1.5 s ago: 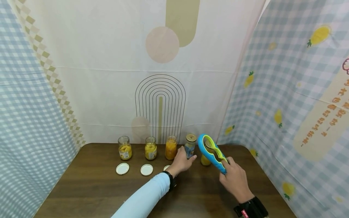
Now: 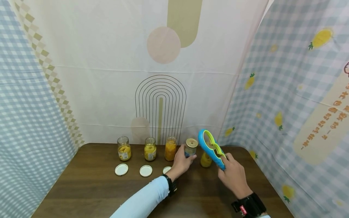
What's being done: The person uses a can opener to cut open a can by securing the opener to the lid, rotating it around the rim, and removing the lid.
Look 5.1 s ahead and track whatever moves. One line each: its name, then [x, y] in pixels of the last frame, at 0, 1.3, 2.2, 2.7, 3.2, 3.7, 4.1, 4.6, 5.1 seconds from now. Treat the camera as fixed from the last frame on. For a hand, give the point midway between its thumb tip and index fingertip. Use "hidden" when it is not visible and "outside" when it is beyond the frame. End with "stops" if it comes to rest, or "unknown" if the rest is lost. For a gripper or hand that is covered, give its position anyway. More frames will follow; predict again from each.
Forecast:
blue and green jar opener: [212, 149] [200, 149] [177, 155] [175, 154] [175, 155] [172, 157] [173, 166] [174, 166] [186, 155]
glass jar of pale fruit with blue label: [190, 151] [174, 165] [176, 168] [175, 168] [175, 168] [173, 171] [173, 181] [173, 182] [169, 172]
gold metal jar lid with white underside: [191, 143] [177, 155] [181, 156] [180, 156] [180, 157] [178, 158] [178, 165] [179, 165] [191, 156]
left hand: [193, 150] [177, 162] [180, 162] [179, 162] [179, 163] [179, 166] [179, 172] [179, 174] [173, 168]
right hand: [222, 165] [211, 164] [196, 165] [194, 164] [194, 165] [194, 165] [194, 166] [194, 167] [205, 164]

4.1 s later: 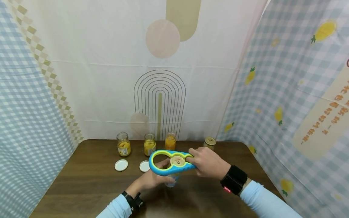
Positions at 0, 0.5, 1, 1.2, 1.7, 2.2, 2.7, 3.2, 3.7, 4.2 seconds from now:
blue and green jar opener: [172, 162] [173, 162] [185, 151] [193, 149] [201, 150] [203, 150] [207, 150] [209, 153] [209, 154] [206, 153]
glass jar of pale fruit with blue label: [172, 177] [173, 178] [168, 168] [165, 165] [158, 164] [166, 161] [184, 155] [188, 152] [187, 150] [187, 147]
gold metal jar lid with white underside: [178, 161] [178, 161] [190, 152] [197, 151] [206, 152] [207, 152] [211, 152] [213, 155] [212, 155] [210, 154]
left hand: [178, 168] [178, 170] [173, 164] [169, 162] [163, 160] [170, 158] [187, 153] [191, 149] [189, 148] [190, 145]
right hand: [193, 162] [194, 163] [205, 160] [210, 159] [219, 164] [220, 165] [224, 166] [226, 168] [225, 169] [222, 169]

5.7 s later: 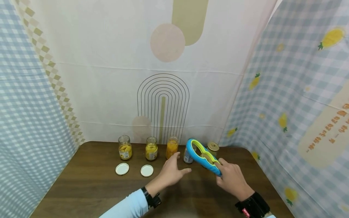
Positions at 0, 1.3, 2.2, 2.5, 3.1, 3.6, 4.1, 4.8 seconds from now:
blue and green jar opener: [204, 157] [196, 159] [178, 167] [181, 168] [185, 168] [203, 157] [219, 155] [217, 156]
gold metal jar lid with white underside: [208, 158] [200, 161] [184, 169] [186, 170] [189, 171] [176, 169] [164, 172] [171, 175]
left hand: [186, 160] [179, 168] [183, 161] [185, 164] [187, 165] [177, 161] [166, 166] [175, 173]
right hand: [220, 173] [212, 174] [198, 178] [200, 179] [203, 180] [219, 173] [232, 173] [230, 173]

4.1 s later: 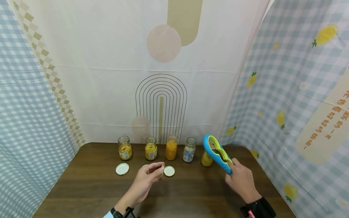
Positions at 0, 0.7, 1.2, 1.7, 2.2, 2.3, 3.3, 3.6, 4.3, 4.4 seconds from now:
gold metal jar lid with white underside: [162, 171] [170, 173] [185, 186] [190, 181] [192, 173] [193, 171] [190, 171] stops
left hand: [165, 165] [174, 172] [190, 187] [194, 183] [194, 175] [194, 173] [196, 173] [194, 171] [170, 183] [166, 183]
right hand: [231, 171] [228, 171] [227, 170] [227, 169] [225, 169] [224, 168] [223, 170] [226, 170] [234, 173] [235, 173]

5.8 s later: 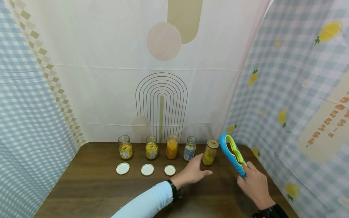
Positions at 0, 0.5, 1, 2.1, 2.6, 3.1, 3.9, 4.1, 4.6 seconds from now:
blue and green jar opener: [233, 155] [233, 156] [233, 156] [228, 150] [221, 152] [210, 156] [179, 156] [174, 157] [170, 159]
glass jar of yellow fruit: [210, 154] [212, 151] [212, 152] [193, 170] [174, 180] [172, 176] [170, 174] stops
gold metal jar lid: [213, 144] [213, 143] [213, 145] [194, 158] [175, 166] [173, 163] [175, 165] [175, 161] [175, 160]
left hand: [208, 161] [215, 150] [214, 150] [197, 164] [177, 172] [175, 168] [177, 167] [177, 167] [176, 164]
right hand: [245, 176] [244, 177] [245, 178] [240, 171] [232, 172] [221, 173] [198, 170] [195, 170] [190, 170]

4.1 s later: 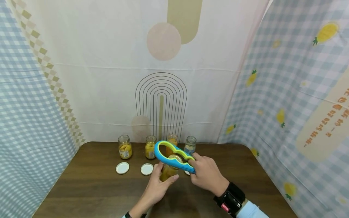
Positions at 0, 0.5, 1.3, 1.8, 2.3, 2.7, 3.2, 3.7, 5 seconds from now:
blue and green jar opener: [174, 156] [170, 158] [170, 161] [169, 169] [170, 176] [172, 174] [196, 159] [210, 159] [211, 148]
glass jar of yellow fruit: [170, 173] [169, 172] [169, 175] [168, 184] [169, 192] [169, 192] [167, 187] [158, 185] [210, 171]
gold metal jar lid: [175, 160] [175, 159] [175, 162] [175, 169] [175, 176] [179, 173] [201, 160] [214, 162] [214, 150]
left hand: [176, 166] [175, 163] [176, 168] [175, 174] [177, 181] [176, 182] [172, 183] [164, 179] [216, 165]
right hand: [194, 170] [190, 169] [190, 171] [192, 174] [192, 178] [195, 177] [214, 173] [226, 176] [225, 164]

